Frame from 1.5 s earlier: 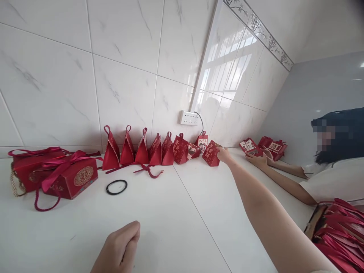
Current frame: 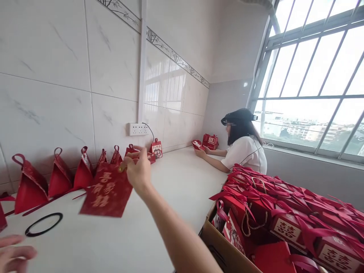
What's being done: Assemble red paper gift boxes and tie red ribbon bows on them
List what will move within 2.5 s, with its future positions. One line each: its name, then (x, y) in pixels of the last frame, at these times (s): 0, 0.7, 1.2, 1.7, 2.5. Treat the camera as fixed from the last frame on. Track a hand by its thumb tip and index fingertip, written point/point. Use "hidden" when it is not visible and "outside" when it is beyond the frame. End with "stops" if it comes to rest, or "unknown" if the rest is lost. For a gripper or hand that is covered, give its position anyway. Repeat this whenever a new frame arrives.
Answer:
red gift box with gold lettering and gold strap: (108, 191) outside outside hidden hidden
right hand: (127, 158)/(128, 151) (198, 163)/(190, 165) (222, 252)/(201, 236) outside/(231, 248) (235, 265)/(233, 239)

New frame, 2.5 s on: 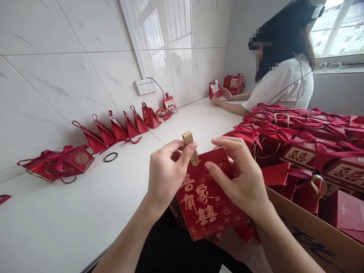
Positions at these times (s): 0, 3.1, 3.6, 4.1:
red gift box with gold lettering and gold strap: (209, 195) (350, 123) (318, 136) (261, 148)
right hand: (207, 162)/(207, 148) outside (341, 133)/(349, 117) (265, 147)/(283, 132)

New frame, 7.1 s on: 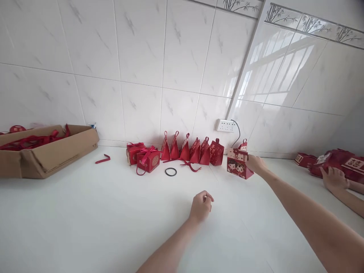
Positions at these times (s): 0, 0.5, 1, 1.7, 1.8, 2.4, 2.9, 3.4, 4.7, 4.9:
red gift box with cartoon couple and red strap: (239, 164) (182, 219) (166, 272) hidden hidden hidden hidden hidden hidden hidden
left hand: (211, 203)/(213, 206) (162, 194)/(157, 180) (166, 213)/(144, 226) outside outside unknown
right hand: (244, 159)/(247, 161) (201, 191)/(185, 191) (194, 216)/(181, 214) (201, 264)/outside outside unknown

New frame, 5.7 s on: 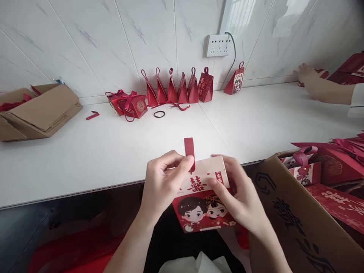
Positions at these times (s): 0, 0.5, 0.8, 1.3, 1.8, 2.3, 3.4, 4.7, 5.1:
red gift box with cartoon couple and red strap: (204, 196) (203, 203) (204, 206) (205, 212) (206, 211) (205, 209) (203, 211) (212, 207) (214, 211)
left hand: (191, 157)/(190, 175) (197, 157)/(196, 178) (198, 156)/(196, 177) (195, 158)/(187, 181) (196, 160)/(193, 179) (199, 162)/(199, 178) (194, 161)/(192, 180) (199, 176)/(203, 166) (197, 177)/(204, 170)
right hand: (211, 177)/(212, 163) (205, 174)/(200, 171) (208, 172)/(198, 168) (208, 175)/(196, 167) (206, 172)/(197, 169) (209, 172)/(204, 175) (207, 176)/(202, 179) (208, 169)/(212, 173) (208, 170)/(210, 173)

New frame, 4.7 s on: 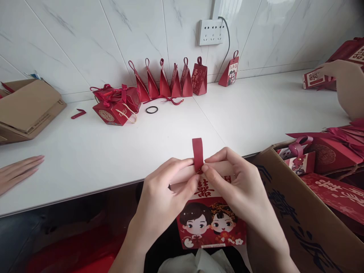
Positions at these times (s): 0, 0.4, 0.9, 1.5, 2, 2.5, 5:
red gift box with cartoon couple and red strap: (209, 209) (211, 213) (209, 212) (209, 213) (208, 215) (209, 215) (208, 244)
left hand: (194, 176)/(198, 164) (192, 177)/(199, 168) (198, 170)/(197, 167) (197, 167)/(198, 174) (198, 163)/(200, 166) (198, 174)/(198, 181) unknown
right hand: (203, 167)/(208, 171) (204, 169)/(206, 171) (204, 172)/(202, 154) (204, 171)/(203, 157) (201, 181)/(195, 165) (206, 171)/(202, 160) (199, 191)/(190, 182)

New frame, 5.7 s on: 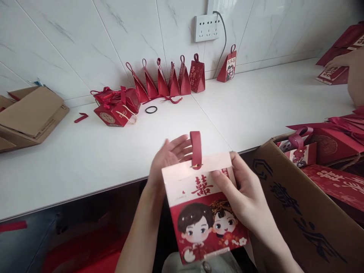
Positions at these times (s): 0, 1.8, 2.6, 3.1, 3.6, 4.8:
red gift box with cartoon couple and red strap: (206, 208) (261, 154) (355, 192) (339, 193) (340, 205) outside
left hand: (172, 139)/(188, 142) (249, 151)/(236, 131) (330, 241)/(327, 190) (294, 192)/(271, 161) (295, 183)/(283, 164) outside

